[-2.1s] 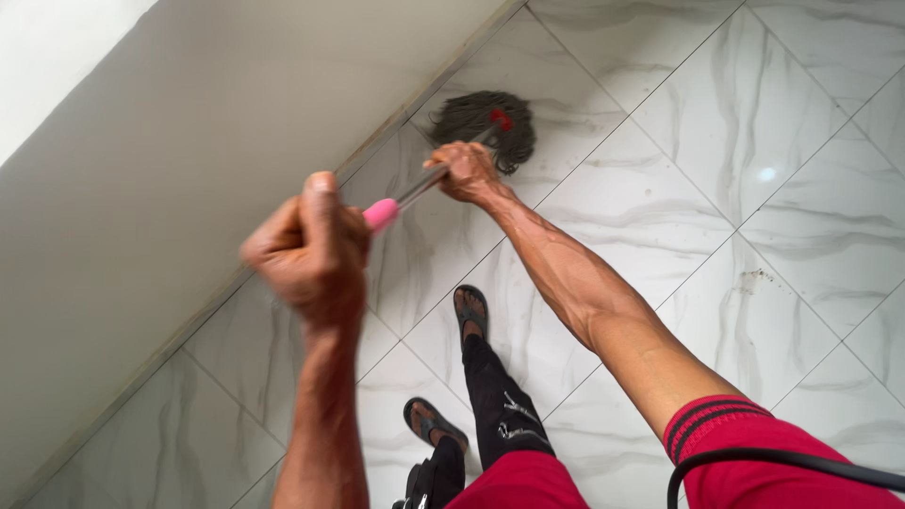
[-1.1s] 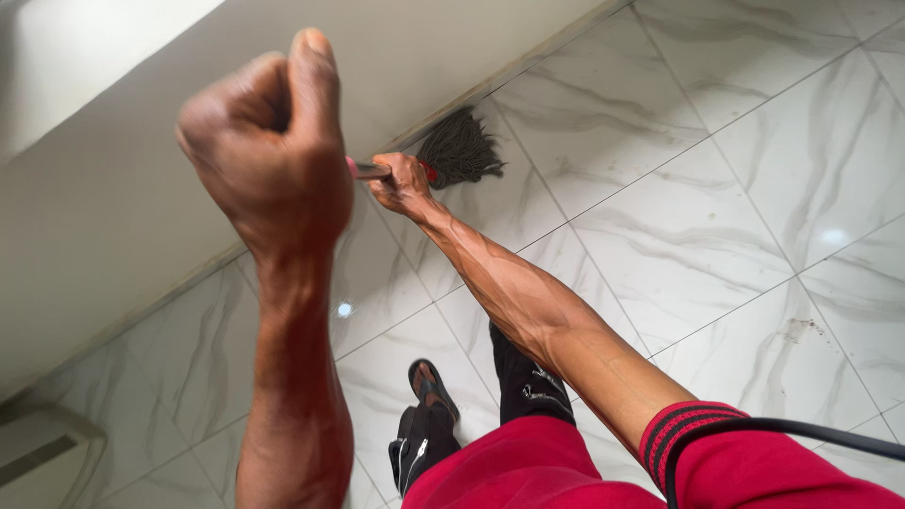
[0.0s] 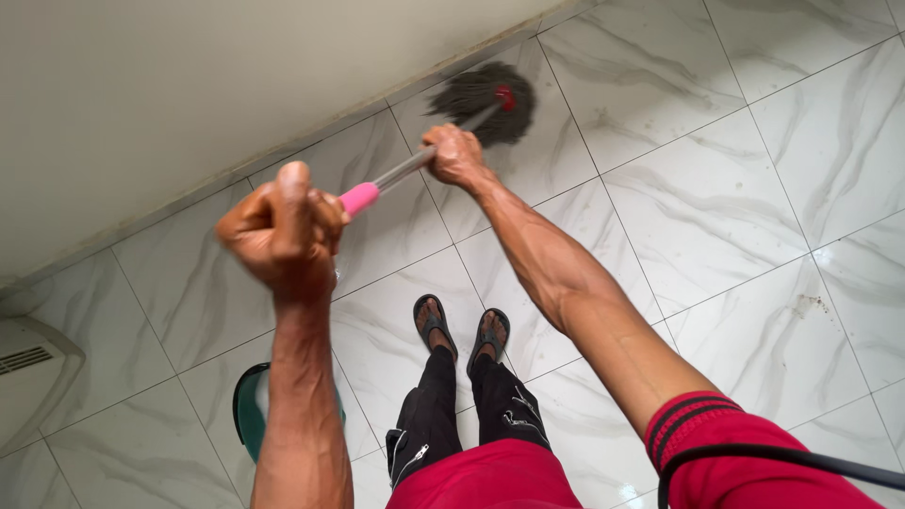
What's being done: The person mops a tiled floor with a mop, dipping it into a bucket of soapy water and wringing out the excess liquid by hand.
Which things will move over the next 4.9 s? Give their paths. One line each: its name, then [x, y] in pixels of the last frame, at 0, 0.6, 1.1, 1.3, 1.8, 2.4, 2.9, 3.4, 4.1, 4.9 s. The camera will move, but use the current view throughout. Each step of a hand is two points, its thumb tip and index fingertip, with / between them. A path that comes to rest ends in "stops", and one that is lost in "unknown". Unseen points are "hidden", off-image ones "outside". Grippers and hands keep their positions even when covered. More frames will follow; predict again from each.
grey string mop with metal handle and pink grip: [424, 157] [471, 246] [206, 389] [186, 439] [377, 372] [438, 389] outside [421, 489] [658, 420] outside
left hand: [292, 171]/[304, 242] [414, 321]/[408, 367] outside outside outside outside outside outside outside outside
right hand: [424, 150]/[428, 148] [469, 209]/[481, 217] [226, 354]/[250, 340] [200, 393]/[213, 379] [390, 322]/[387, 317] [439, 319]/[449, 319] outside/[279, 505] [410, 409]/[422, 406] [598, 349]/[613, 354] outside

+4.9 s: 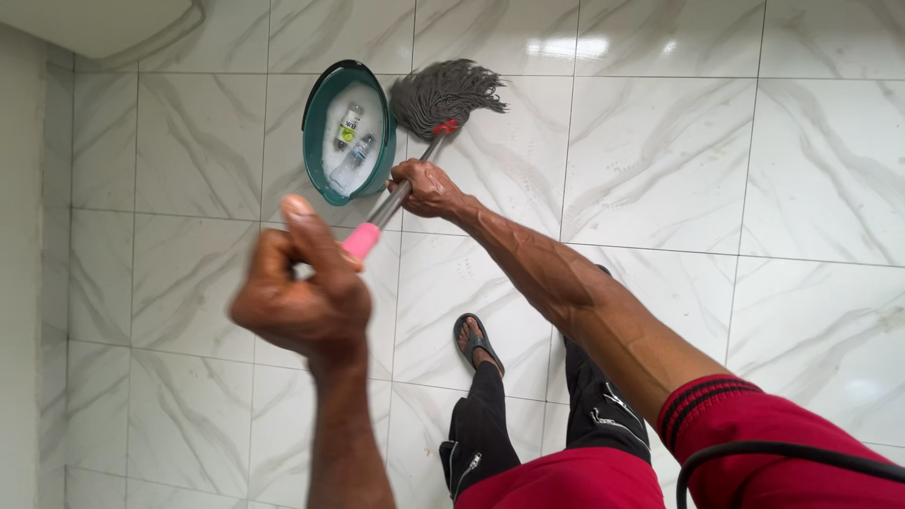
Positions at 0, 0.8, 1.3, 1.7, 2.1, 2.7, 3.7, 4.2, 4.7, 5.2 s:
grey string mop with metal handle and pink grip: [402, 191] [621, 204] [569, 180] [449, 181] [464, 159] [829, 109] outside outside outside [808, 167]
left hand: [294, 205]/[325, 264] [471, 145]/[470, 191] [499, 207]/[505, 249] [395, 257]/[425, 282] [365, 206]/[401, 254] [830, 43]/[808, 91] outside outside outside [898, 52]/[844, 117]
right hand: [391, 183]/[402, 191] [612, 220]/[622, 226] [554, 158]/[563, 173] [434, 179]/[452, 179] [459, 173]/[458, 172] [770, 122]/[779, 131] [872, 255]/[884, 270] [854, 349]/[862, 367] [824, 180]/[830, 195] [730, 172]/[745, 180]

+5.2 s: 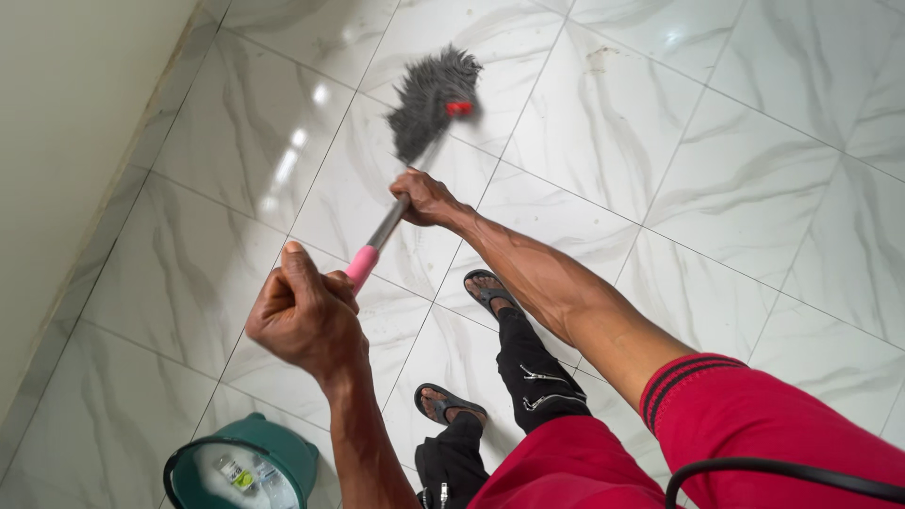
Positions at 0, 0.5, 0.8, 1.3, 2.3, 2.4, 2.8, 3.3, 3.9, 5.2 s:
grey string mop with metal handle and pink grip: [402, 205] [508, 292] [428, 259] [336, 276] [264, 370] [248, 378] [302, 463] [298, 460] outside outside
left hand: [288, 244]/[327, 291] [413, 268]/[422, 317] [289, 280]/[323, 330] [97, 326]/[159, 396] outside outside outside outside outside outside
right hand: [402, 204]/[412, 199] [509, 275]/[519, 280] [423, 240]/[439, 245] [349, 259]/[360, 260] [284, 317]/[303, 318] [270, 325]/[287, 323] [331, 392]/[350, 393] [334, 400]/[352, 409] [115, 452]/[127, 447] [129, 464]/[138, 468]

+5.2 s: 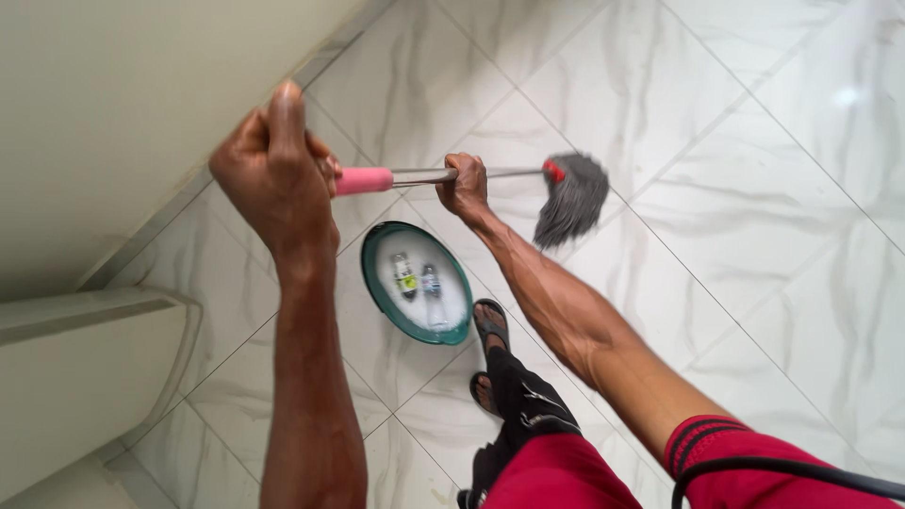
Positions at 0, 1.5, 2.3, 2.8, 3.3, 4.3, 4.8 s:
grey string mop with metal handle and pink grip: [445, 175] [417, 344] [387, 316] [538, 475] [620, 488] [665, 493] [405, 458]
left hand: [282, 90]/[307, 158] [226, 355]/[261, 397] [246, 325]/[255, 389] [490, 504]/outside outside unknown
right hand: [447, 171]/[458, 176] [427, 305]/[431, 311] [373, 279]/[381, 277] [515, 402]/[524, 418] [587, 417]/[599, 429] [638, 433]/[669, 450] [333, 471]/[357, 472]

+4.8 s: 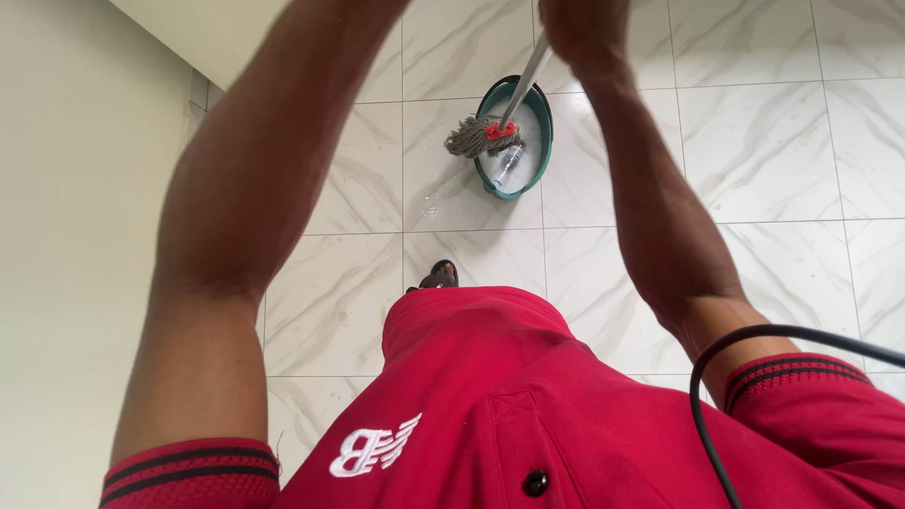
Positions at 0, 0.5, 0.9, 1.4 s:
grey string mop with metal handle and pink grip: [534, 64] [507, 68] [535, 132] [482, 142]
left hand: outside outside [609, 35]/[609, 10] [582, 88]/[584, 84]
right hand: outside/[533, 6] [495, 66]/[499, 78] [503, 137]/[518, 150] [492, 144]/[504, 159]

